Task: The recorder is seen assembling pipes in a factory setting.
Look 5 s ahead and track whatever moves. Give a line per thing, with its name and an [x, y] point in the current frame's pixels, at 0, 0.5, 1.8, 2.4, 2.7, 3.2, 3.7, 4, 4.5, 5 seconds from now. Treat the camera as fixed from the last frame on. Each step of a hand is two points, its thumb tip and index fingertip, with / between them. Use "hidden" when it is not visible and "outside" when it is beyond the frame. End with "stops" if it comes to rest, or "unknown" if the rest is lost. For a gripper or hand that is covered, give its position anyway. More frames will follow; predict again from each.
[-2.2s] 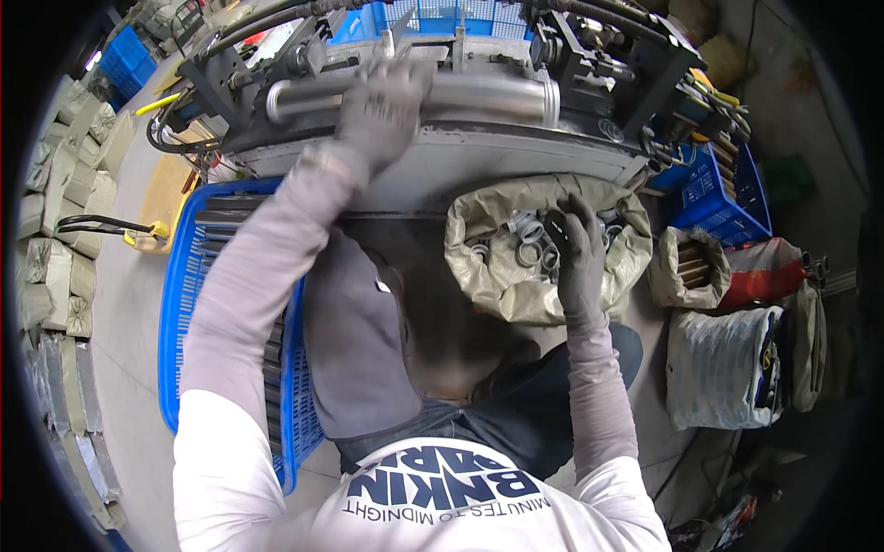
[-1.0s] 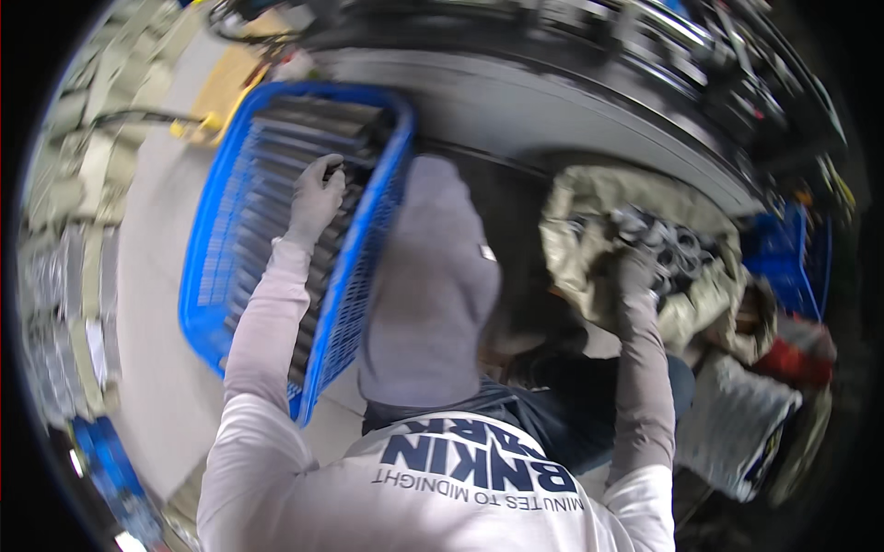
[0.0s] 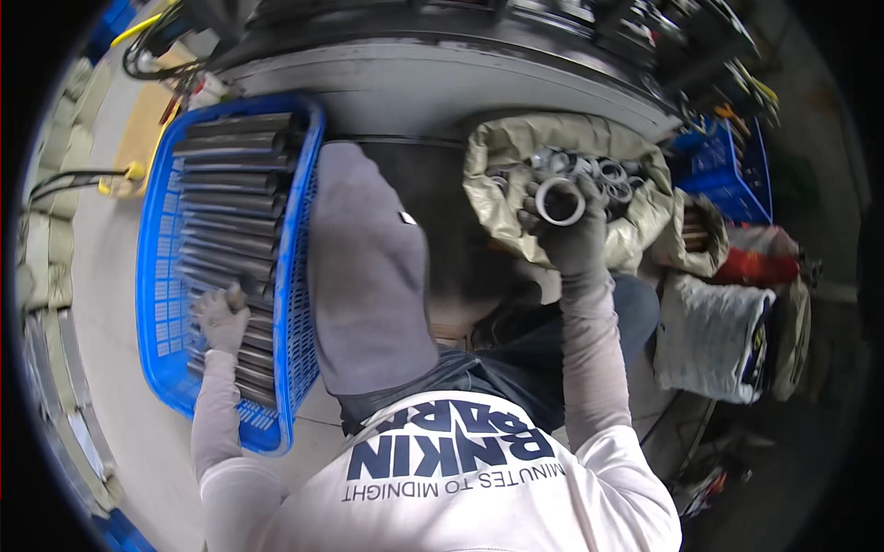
shiny steel pipe: [224, 306] [399, 244] [439, 131] [418, 235] [420, 235] [425, 232] [418, 237] [414, 236] [362, 114] [430, 87]
grey plastic end ring: [559, 201] [532, 230] hidden [279, 278] [279, 275] [281, 269] [278, 269] [273, 268] [155, 41] [576, 97]
grey plastic end ring: hidden hidden hidden [583, 199] [555, 188] [550, 215] [549, 223] [533, 227] [528, 194] [254, 114]
left hand: [244, 307]/[227, 288] [452, 259]/[457, 220] [420, 194]/[413, 129] [438, 252]/[442, 198] [436, 255]/[446, 205] [440, 254]/[449, 204] [439, 258]/[448, 209] [443, 260]/[452, 208] [346, 148]/[343, 100] [427, 111]/[448, 54]
right hand: [585, 180]/[548, 178] [511, 225]/[518, 199] [552, 175]/[566, 170] [611, 206]/[588, 177] [578, 201]/[564, 179] [532, 224]/[542, 189] [546, 208]/[535, 191] [539, 204]/[518, 195] [550, 165]/[538, 157] [547, 191]/[552, 181]

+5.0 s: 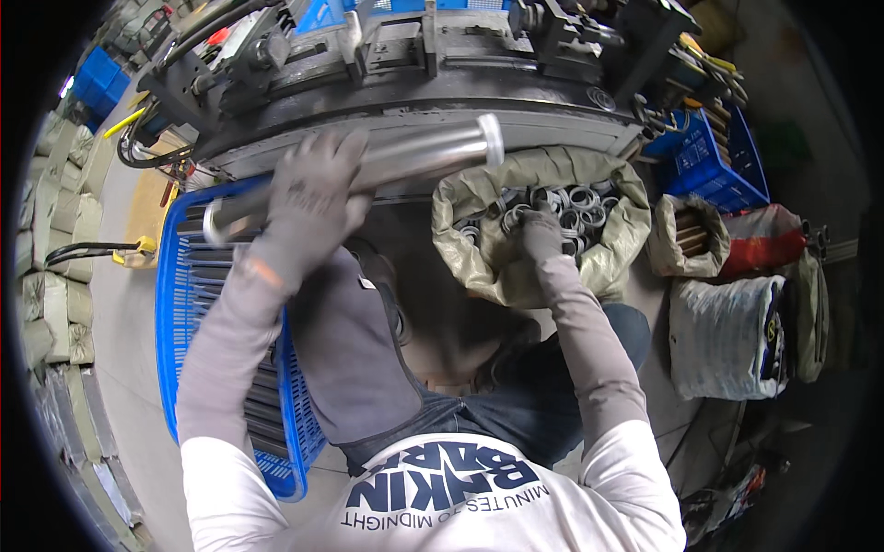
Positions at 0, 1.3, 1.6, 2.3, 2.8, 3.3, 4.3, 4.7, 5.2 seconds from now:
shiny steel pipe: [352, 168] [416, 16] [416, 16] hidden hidden hidden hidden hidden hidden
shiny steel pipe: hidden hidden [246, 370] [348, 313] [344, 308] [349, 314] [342, 216] [399, 223] [383, 290]
grey plastic end ring: hidden [542, 242] [505, 253] [467, 282] [461, 277] [463, 284] [499, 248] [260, 306] [262, 332]
left hand: [356, 190]/[359, 135] [254, 343]/[255, 326] [263, 365]/[252, 349] [412, 316]/[404, 288] [406, 303]/[398, 270] [416, 314]/[412, 284] [329, 243]/[326, 205] [392, 266]/[383, 203] [397, 306]/[397, 264]
right hand: [514, 229]/[519, 217] [547, 240]/[538, 218] [509, 245]/[494, 226] [474, 261]/[476, 243] [470, 280]/[458, 258] [460, 263]/[442, 257] [487, 234]/[487, 220] [510, 227]/[517, 207] [509, 241]/[507, 216]

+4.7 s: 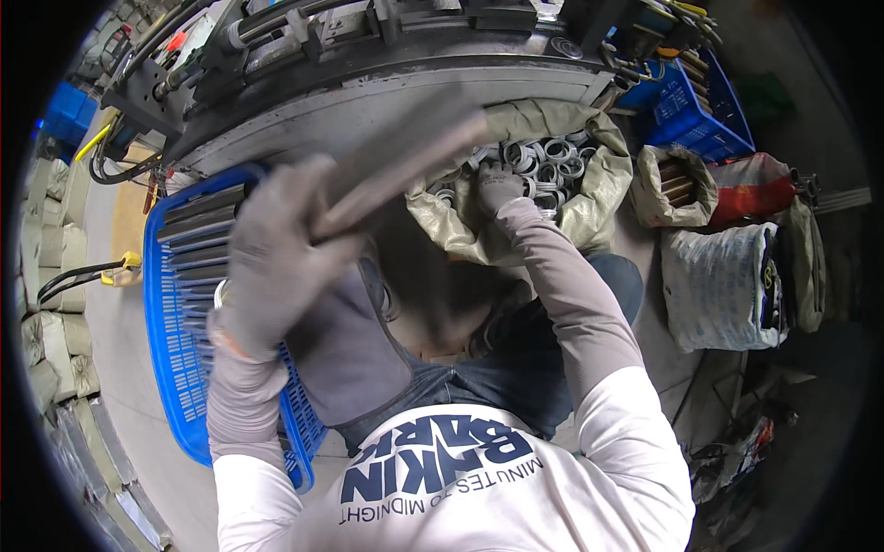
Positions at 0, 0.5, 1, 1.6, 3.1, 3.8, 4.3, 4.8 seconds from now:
shiny steel pipe: [352, 193] [353, 266] [353, 268] [350, 271] [324, 70] [338, 6] outside hidden
grey plastic end ring: [224, 297] [239, 326] [238, 323] [236, 326] [179, 124] [225, 44] hidden hidden
grey plastic end ring: hidden [464, 190] [475, 219] [460, 222] [478, 40] outside outside hidden
grey plastic end ring: hidden hidden hidden hidden [509, 202] [501, 206] [497, 208] [453, 205]
left hand: [348, 236]/[329, 174] [367, 279]/[361, 237] [370, 288]/[365, 243] [369, 294]/[364, 241] [316, 83]/[321, 41] [340, 21]/outside [227, 316]/[222, 302] [227, 329]/[213, 313]
right hand: [480, 188]/[485, 168] [474, 198]/[470, 174] [465, 215]/[447, 199] [470, 199]/[447, 194] [491, 205]/[508, 193] [470, 227]/[475, 202] [493, 212]/[490, 186] [465, 196]/[453, 181]

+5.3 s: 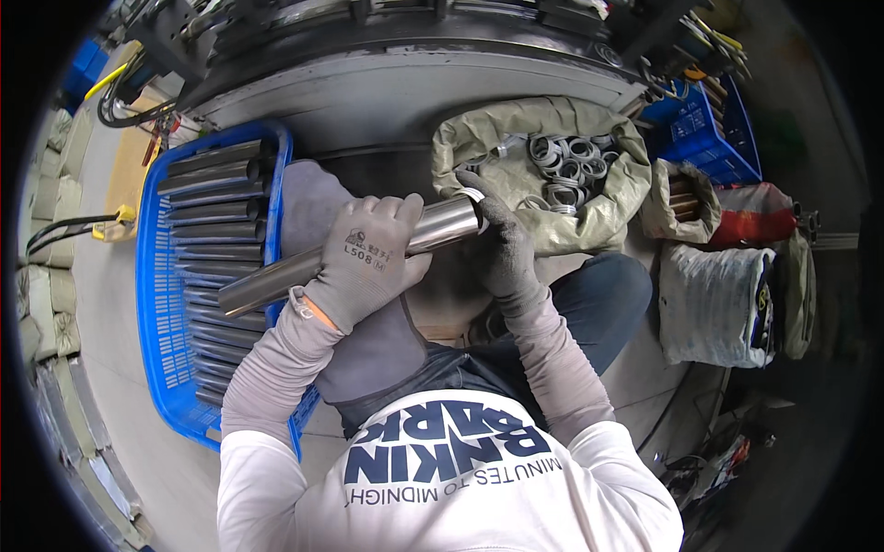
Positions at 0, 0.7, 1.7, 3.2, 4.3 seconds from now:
shiny steel pipe: [352, 257] [348, 259] [403, 217] [394, 228] [388, 191]
grey plastic end ring: [475, 210] [463, 227] [268, 277] [260, 276] [255, 280]
grey plastic end ring: hidden hidden hidden [522, 193] [492, 140]
left hand: [417, 257]/[415, 210] [424, 261]/[427, 212] [389, 240]/[395, 185] [398, 256]/[399, 196] [384, 225]/[377, 165]
right hand: [492, 207]/[465, 178] [469, 203]/[454, 197] [526, 188]/[531, 184] [525, 174]/[501, 168] [541, 182]/[555, 145]

